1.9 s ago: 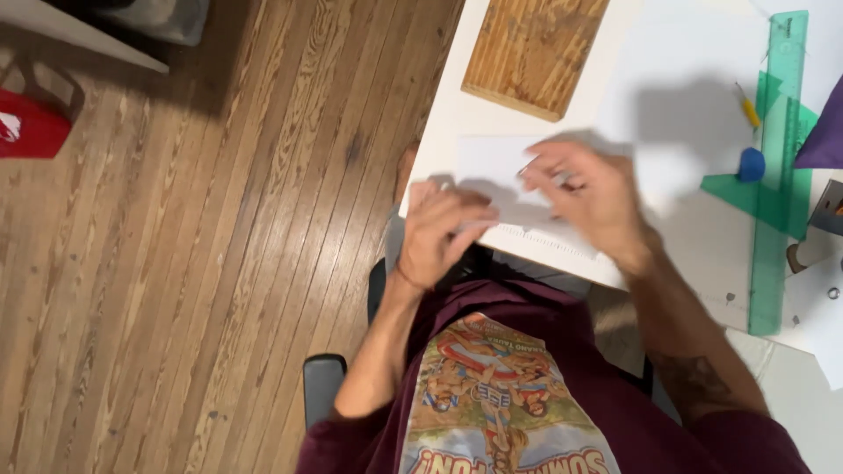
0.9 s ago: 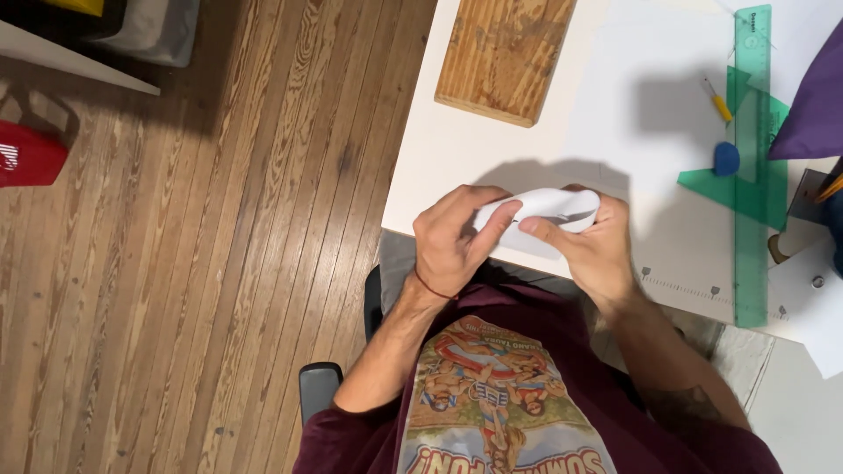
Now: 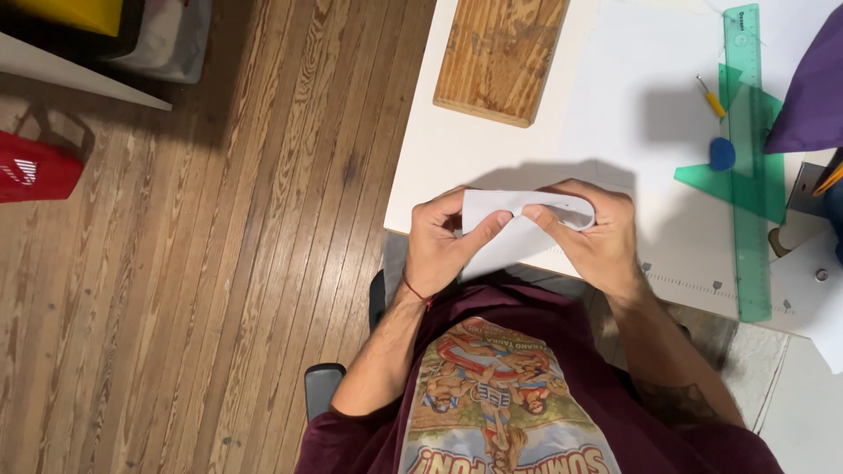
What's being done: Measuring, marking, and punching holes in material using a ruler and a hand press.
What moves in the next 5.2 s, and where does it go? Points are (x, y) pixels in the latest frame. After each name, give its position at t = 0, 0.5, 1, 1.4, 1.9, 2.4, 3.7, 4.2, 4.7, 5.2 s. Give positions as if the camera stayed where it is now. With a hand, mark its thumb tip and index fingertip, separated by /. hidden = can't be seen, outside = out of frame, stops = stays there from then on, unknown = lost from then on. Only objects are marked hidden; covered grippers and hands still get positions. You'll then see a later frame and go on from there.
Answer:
white square sheet of material: (516, 226) (514, 245) (512, 248) (510, 258) (506, 248) (509, 215) (521, 14) (525, 1) (528, 6) (541, 4)
metal eyelet: (516, 216) (514, 210) (513, 215) (515, 227) (507, 234) (509, 217) outside hidden hidden hidden
left hand: (510, 214)/(501, 212) (510, 208)/(504, 206) (508, 220)/(499, 212) (505, 232)/(496, 208) (500, 226)/(486, 190) (506, 233)/(477, 169) outside outside outside outside
right hand: (526, 205)/(534, 206) (528, 198)/(529, 195) (527, 202)/(530, 205) (527, 214)/(531, 218) (520, 230)/(525, 228) (520, 209)/(535, 192) outside outside outside outside

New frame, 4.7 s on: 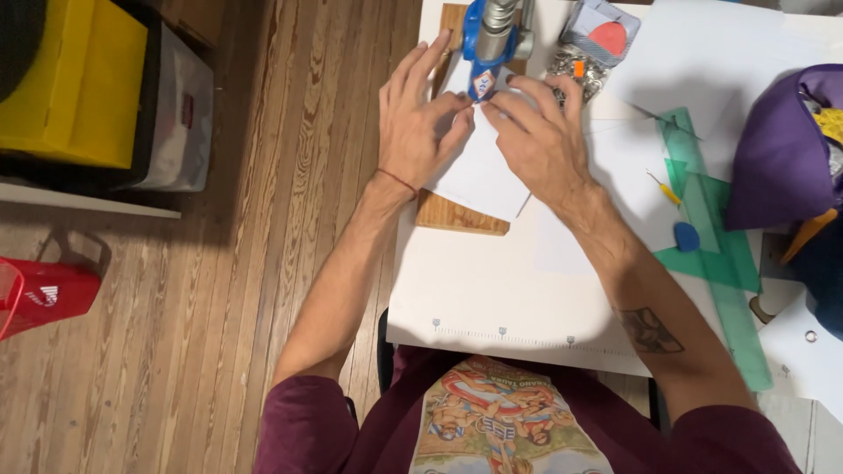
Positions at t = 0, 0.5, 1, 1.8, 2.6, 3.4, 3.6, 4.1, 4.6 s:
white square sheet of material: (482, 151) (497, 139) (502, 136) (498, 140) (499, 140) (498, 140) (493, 141) (478, 151) (471, 153)
small metal washer: hidden hidden hidden hidden hidden (578, 99) (561, 100) (485, 102) (476, 106)
right hand: (501, 102)/(487, 106) (589, 90)/(580, 89) (562, 112)/(564, 105) (569, 107)/(572, 100) (573, 103)/(567, 105) (581, 95)/(590, 92) (561, 98)/(579, 98) (489, 96)/(497, 107) (480, 113)/(478, 106)

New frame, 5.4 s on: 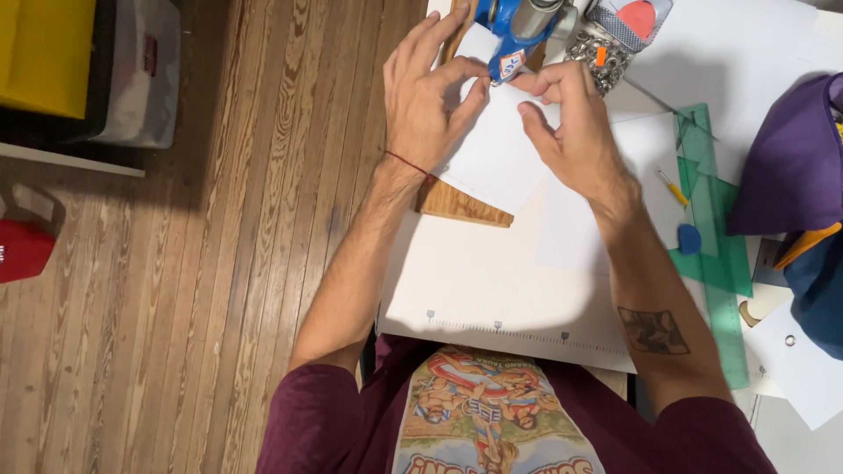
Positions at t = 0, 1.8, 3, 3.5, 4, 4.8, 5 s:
white square sheet of material: (495, 138) (512, 131) (464, 126) (459, 125) (482, 124) (529, 250) (500, 269)
blue hand press with lever: (522, 25) hidden outside (482, 8) (478, 44) (471, 107) (471, 107)
metal eyelet: hidden hidden hidden hidden (477, 88) (488, 236) (474, 315)
left hand: (483, 81)/(486, 80) (493, 101)/(476, 87) outside (436, 27)/outside (468, 122)/(467, 88) (465, 244)/(479, 242) (446, 327)/(466, 316)

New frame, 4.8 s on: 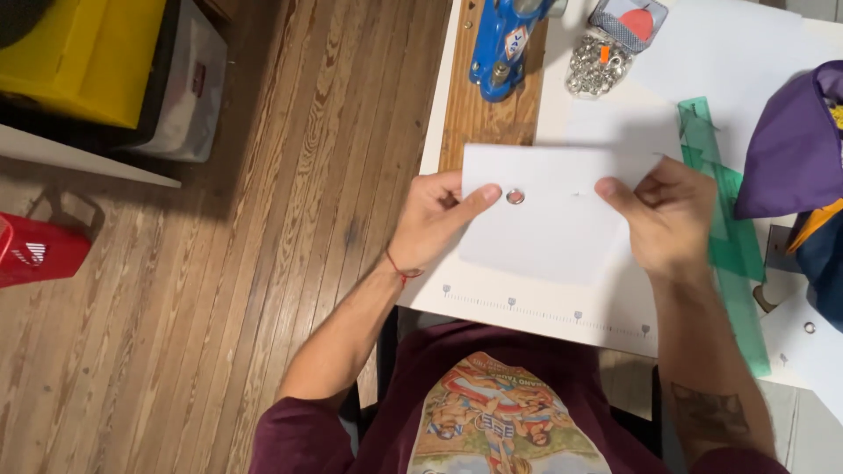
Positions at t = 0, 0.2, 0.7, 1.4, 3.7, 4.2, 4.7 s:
white square sheet of material: (553, 213) (527, 229) (499, 260) (496, 256) (496, 249) stops
metal eyelet: (515, 196) (502, 265) (476, 291) (476, 288) (478, 277) stops
left hand: (496, 194)/(508, 195) (475, 277)/(494, 270) (447, 317)/(462, 295) (462, 319)/(468, 306) (451, 277)/(441, 234) (436, 271)/(428, 240) (433, 274)/(426, 244)
right hand: (603, 186)/(622, 185) (582, 280)/(574, 275) (553, 304)/(530, 299) (521, 322)/(523, 296) unknown

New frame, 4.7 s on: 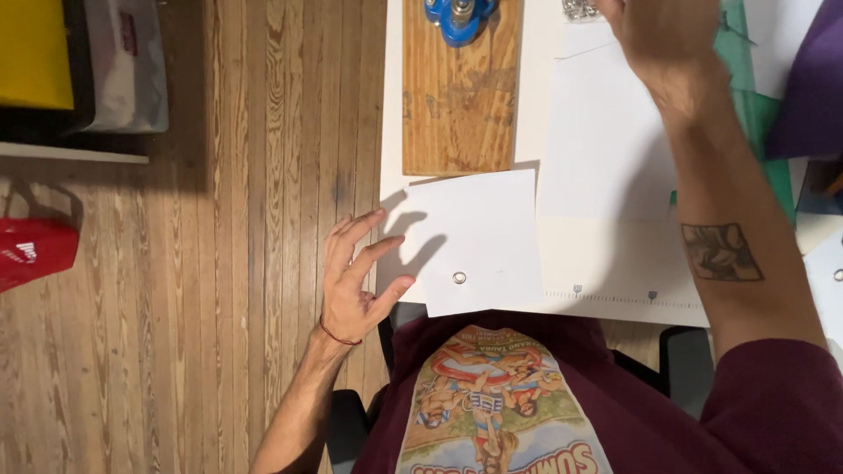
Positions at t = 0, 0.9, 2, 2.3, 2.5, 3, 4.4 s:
white square sheet of material: (478, 242) (482, 240) (508, 274) (520, 301) (503, 306) (496, 302) (464, 130)
metal eyelet: (460, 276) hidden hidden hidden (450, 303) (454, 306) (430, 106)
metal eyelet: hidden (505, 285) hidden hidden (505, 294) (498, 289) (479, 80)
left hand: (411, 277)/(400, 242) (500, 313)/(494, 295) (503, 297)/(500, 280) (509, 326)/(494, 291) (498, 306)/(476, 302) (484, 301)/(467, 312) (471, 96)/(467, 81)
right hand: outside (504, 279)/(505, 274) (519, 287)/(520, 272) (521, 299)/(526, 278) (516, 285)/(515, 265) (506, 276)/(517, 242) (488, 80)/(488, 80)

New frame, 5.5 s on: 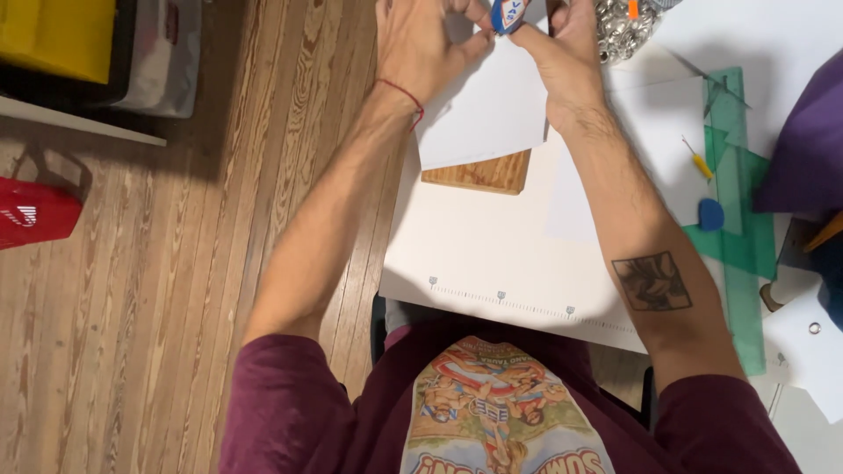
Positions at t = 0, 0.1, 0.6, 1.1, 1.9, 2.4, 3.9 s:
small metal washer: hidden hidden hidden hidden hidden (618, 36) (500, 39)
right hand: (500, 24)/outside (502, 26)/outside (616, 56)/(617, 52) (607, 60)/(611, 60) (600, 55)/(602, 45) (626, 36)/(624, 36) (504, 40)/(514, 37)

